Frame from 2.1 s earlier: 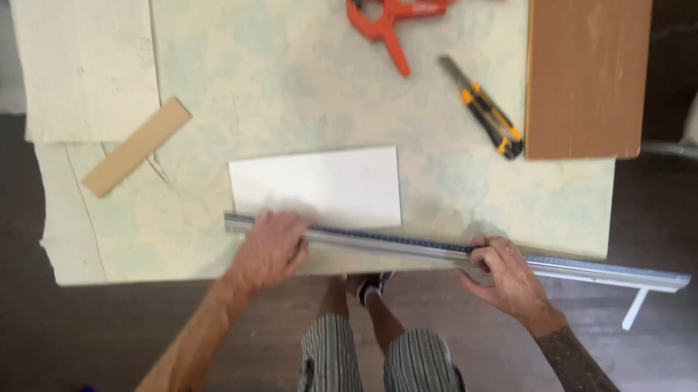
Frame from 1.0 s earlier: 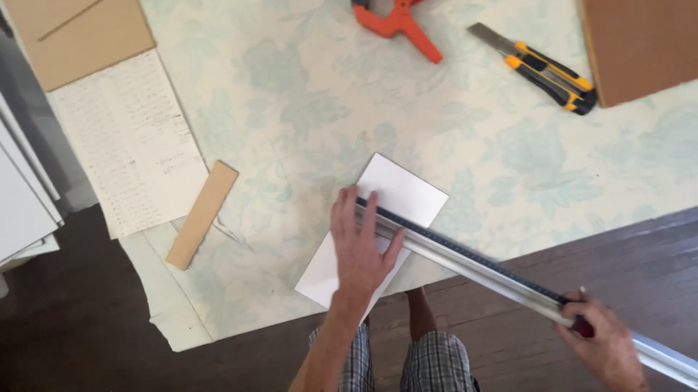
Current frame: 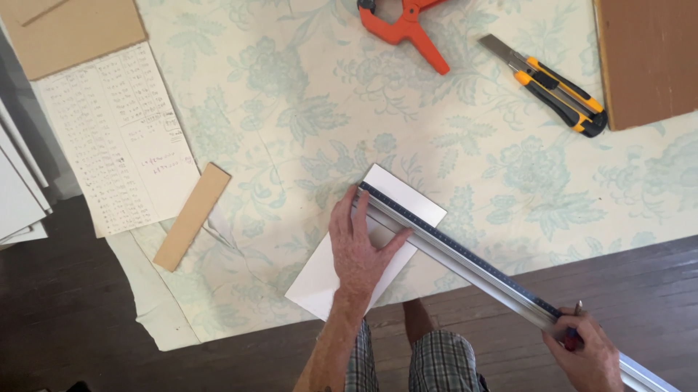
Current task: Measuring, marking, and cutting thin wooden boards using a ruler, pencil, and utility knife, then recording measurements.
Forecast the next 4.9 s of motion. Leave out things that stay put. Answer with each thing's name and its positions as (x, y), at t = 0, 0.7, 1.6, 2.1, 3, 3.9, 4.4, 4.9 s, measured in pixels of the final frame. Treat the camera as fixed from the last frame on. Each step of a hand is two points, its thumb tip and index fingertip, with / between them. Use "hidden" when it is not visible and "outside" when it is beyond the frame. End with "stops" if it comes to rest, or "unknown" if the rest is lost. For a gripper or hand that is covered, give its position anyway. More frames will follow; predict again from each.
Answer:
long aluminium ruler: (537, 313) (540, 312) (540, 311) (540, 312) (543, 311) (508, 297) stops
pencil with red cap: (575, 327) (573, 324) (573, 323) (572, 323) (576, 321) (402, 191) (397, 198) (396, 204)
right hand: (547, 335)/(556, 329) (547, 335)/(555, 329) (548, 336)/(554, 329) (548, 336)/(555, 329) (538, 336)/(558, 322) (381, 188)/(387, 179) (381, 192)/(379, 184) (379, 198)/(377, 190)

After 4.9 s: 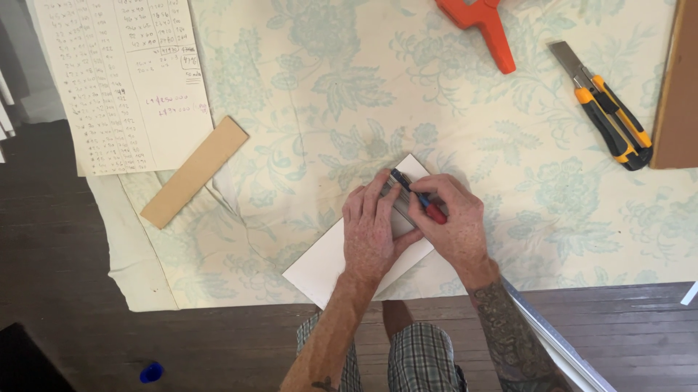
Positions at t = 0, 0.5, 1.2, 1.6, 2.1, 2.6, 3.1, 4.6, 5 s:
long aluminium ruler: (527, 317) (529, 320) (550, 329) (550, 328) (552, 328) (553, 329) (552, 329) (536, 319) (543, 322)
pencil with red cap: (428, 205) (489, 277) (496, 282) (494, 283) (491, 284) (492, 284) (495, 264) (431, 198) (479, 240)
right hand: (410, 196)/(411, 187) (446, 278)/(465, 266) (457, 276)/(475, 273) (456, 277)/(474, 275) (457, 276)/(473, 275) (457, 274)/(475, 274) (483, 250)/(470, 230) (412, 189)/(411, 180) (456, 237)/(456, 227)

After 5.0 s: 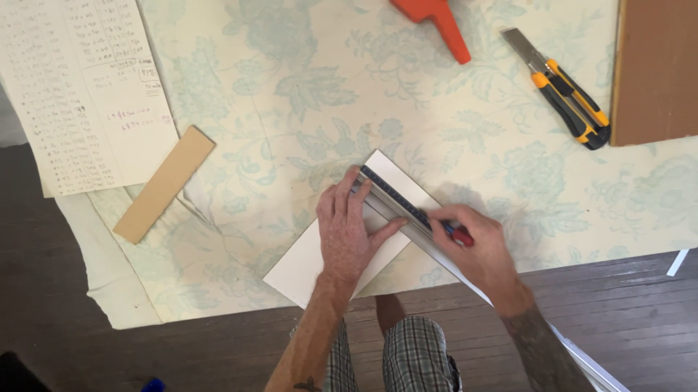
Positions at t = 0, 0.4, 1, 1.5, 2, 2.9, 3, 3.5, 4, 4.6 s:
long aluminium ruler: (513, 305) (537, 327) (542, 272) (342, 81) (317, 53) (334, 32) stops
thin white rectangular board: (353, 237) (353, 237) (353, 237) (353, 237) (324, 264) (355, 291) (415, 293) (622, 232) (601, 200) (635, 196)
pencil with red cap: (450, 230) (573, 335) (591, 293) (374, 84) (365, 68) outside outside outside outside (527, 123)
long brown wooden plank: (660, 63) (660, 63) (660, 63) (660, 63) (660, 63) outside outside outside stops
left hand: (407, 221)/(368, 180) (408, 222)/(368, 184) (399, 236)/(334, 198) (383, 277)/(334, 216) (353, 302)/(311, 229) (349, 297)/(341, 279) (403, 282)/(390, 266) (695, 192)/(682, 186) (673, 240)/outside (508, 221)/(459, 216)
right hand: (428, 228)/(428, 219) (536, 326)/(543, 315) (538, 298)/(569, 289) (343, 113)/(359, 91) (359, 87)/(358, 40) outside outside outside outside (513, 166)/(499, 160)

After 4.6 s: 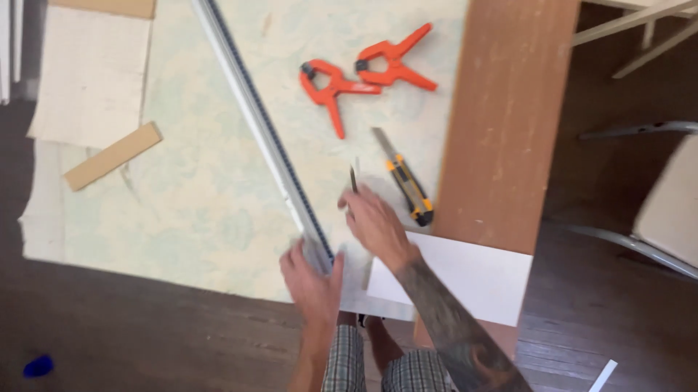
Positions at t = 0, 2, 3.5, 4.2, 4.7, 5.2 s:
long aluminium ruler: (251, 109) (492, 215) (509, 209) stops
pencil with red cap: (354, 185) (327, 136) stops
left hand: (347, 261)/(309, 244) (475, 161)/(516, 99) (478, 327)/(505, 262) (477, 318)/(505, 259) stops

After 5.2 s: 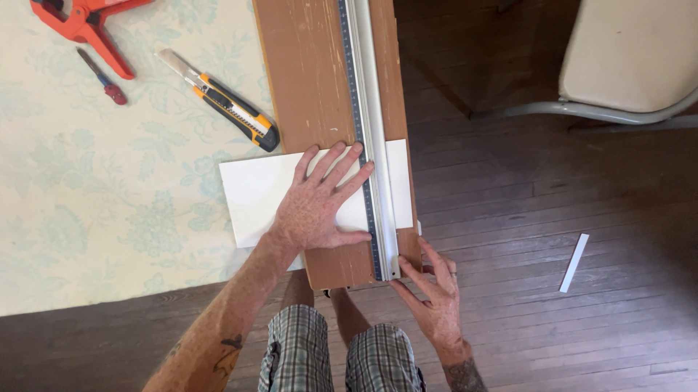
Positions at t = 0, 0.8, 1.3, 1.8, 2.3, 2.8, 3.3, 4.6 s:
long aluminium ruler: (365, 100) (369, 100) (368, 102) (365, 53) outside (365, 19) (374, 85) (370, 110)
orange spring clamp: hidden hidden hidden outside outside outside (418, 334) (387, 299)
left hand: (371, 237)/(373, 164) (372, 237)/(373, 163) (373, 238)/(374, 166) (299, 189)/(303, 148) (376, 236)/(369, 156) (368, 240)/(372, 166) (376, 241)/(377, 165) (374, 241)/(374, 168)
right hand: (395, 277)/(400, 256) (394, 278)/(401, 258) (396, 279)/(401, 261) (291, 151)/(283, 122) outside (411, 88)/(413, 20) (405, 357)/(412, 348) (378, 320)/(380, 303)

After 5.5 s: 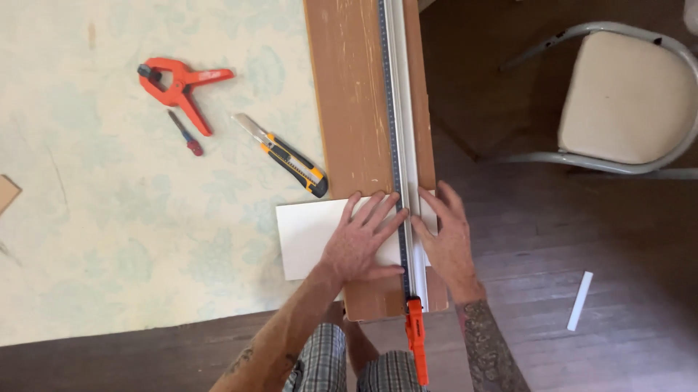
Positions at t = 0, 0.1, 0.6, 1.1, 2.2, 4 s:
long aluminium ruler: (401, 114) (403, 112) (403, 118) (405, 125) (422, 80) (404, 60)
orange spring clamp with white label: (180, 86) (180, 86) (180, 86) (180, 86) (198, 84) (556, 264)
left hand: (404, 271)/(411, 210) (404, 271)/(411, 210) (407, 261)/(415, 191) (401, 264)/(416, 189) (418, 233)/(421, 211) (411, 265)/(422, 186)
right hand: (414, 218)/(423, 188) (416, 218)/(420, 185) (416, 217)/(441, 185) (422, 213)/(439, 185) (223, 95)/(208, 67) (556, 260)/(553, 251)

